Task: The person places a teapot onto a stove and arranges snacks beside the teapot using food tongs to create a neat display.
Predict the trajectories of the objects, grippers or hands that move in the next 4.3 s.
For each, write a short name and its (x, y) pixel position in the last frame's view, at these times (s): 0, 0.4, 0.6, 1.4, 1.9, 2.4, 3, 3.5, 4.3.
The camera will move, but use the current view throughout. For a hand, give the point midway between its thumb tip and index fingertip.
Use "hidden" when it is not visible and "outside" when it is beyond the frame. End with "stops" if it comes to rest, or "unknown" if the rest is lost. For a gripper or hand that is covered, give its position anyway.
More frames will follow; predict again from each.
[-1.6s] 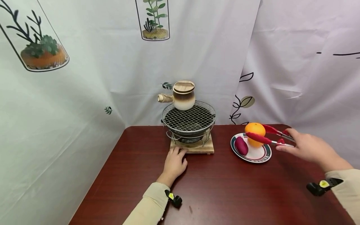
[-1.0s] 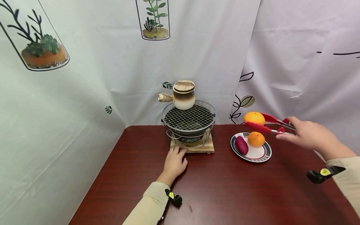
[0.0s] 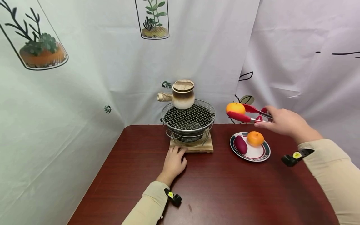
red-tipped food tongs: (256, 115) (247, 112) (240, 110) (223, 110) (218, 110) (215, 111) (216, 111) (220, 109) (255, 116)
orange: (236, 110) (228, 106) (222, 104) (208, 104) (204, 105) (201, 106) stops
right hand: (260, 118) (251, 114) (243, 112) (226, 112) (221, 114) (218, 115) (217, 114) (223, 112) (258, 120)

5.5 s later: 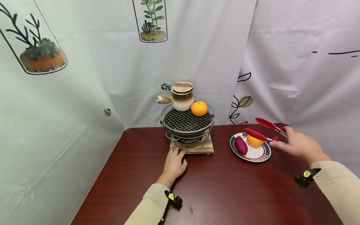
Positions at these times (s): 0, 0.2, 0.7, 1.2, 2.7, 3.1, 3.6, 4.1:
red-tipped food tongs: (273, 134) (274, 137) (273, 143) (271, 146) (269, 138) (267, 131) (262, 127) (258, 124)
orange: (255, 140) (255, 140) (255, 140) (255, 140) (254, 133) (251, 126) (246, 121) (241, 119)
right hand: (280, 138) (279, 142) (279, 147) (276, 149) (274, 144) (271, 136) (266, 131) (261, 127)

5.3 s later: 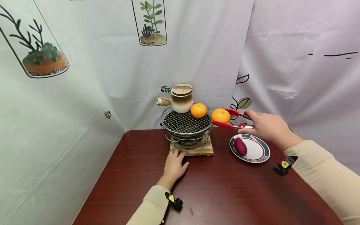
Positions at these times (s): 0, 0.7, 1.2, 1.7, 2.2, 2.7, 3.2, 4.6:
red-tipped food tongs: (240, 121) (228, 122) (221, 122) (214, 122) (214, 122) (213, 121) (212, 121) (250, 125)
orange: (220, 117) (210, 118) (203, 120) (197, 120) stops
right hand: (242, 124) (230, 125) (223, 126) (216, 125) (215, 125) (215, 124) (215, 124) (255, 129)

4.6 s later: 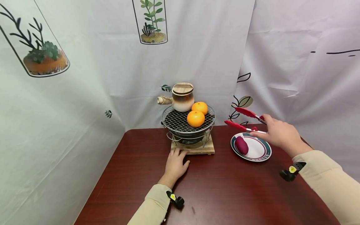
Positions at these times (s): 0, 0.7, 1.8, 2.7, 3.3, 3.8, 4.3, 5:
red-tipped food tongs: (251, 123) (259, 142) (260, 148) (262, 131) (257, 120) (252, 114) (242, 109) (225, 107)
purple sweet potato: (241, 145) (241, 145) (242, 142) (241, 125) (235, 113) (229, 107) (219, 102) (201, 102)
right hand: (256, 127) (263, 144) (264, 150) (265, 135) (261, 122) (256, 116) (246, 111) (228, 109)

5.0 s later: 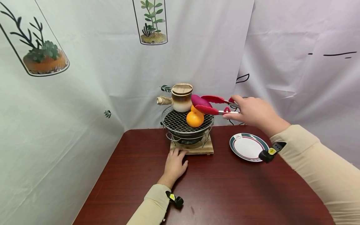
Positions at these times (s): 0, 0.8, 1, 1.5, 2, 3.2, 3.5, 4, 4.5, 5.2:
red-tipped food tongs: (224, 107) (203, 113) (199, 115) (193, 118) (191, 120) (193, 116) (206, 106) (234, 103) (260, 108) (279, 118)
purple sweet potato: (201, 103) (181, 110) (178, 112) (176, 117) stops
right hand: (227, 110) (205, 115) (201, 116) (197, 122) (195, 124) (195, 117) (208, 110) (238, 104) (265, 111) (286, 125)

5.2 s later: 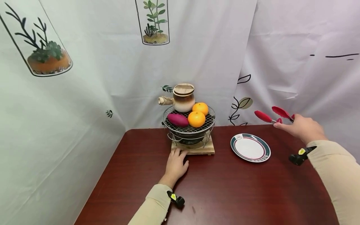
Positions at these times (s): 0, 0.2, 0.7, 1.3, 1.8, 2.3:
red-tipped food tongs: (280, 119) (283, 121) (285, 129) (286, 137) (286, 140) (286, 144)
right hand: (287, 126) (290, 129) (294, 136) (293, 144) (294, 149) (294, 153)

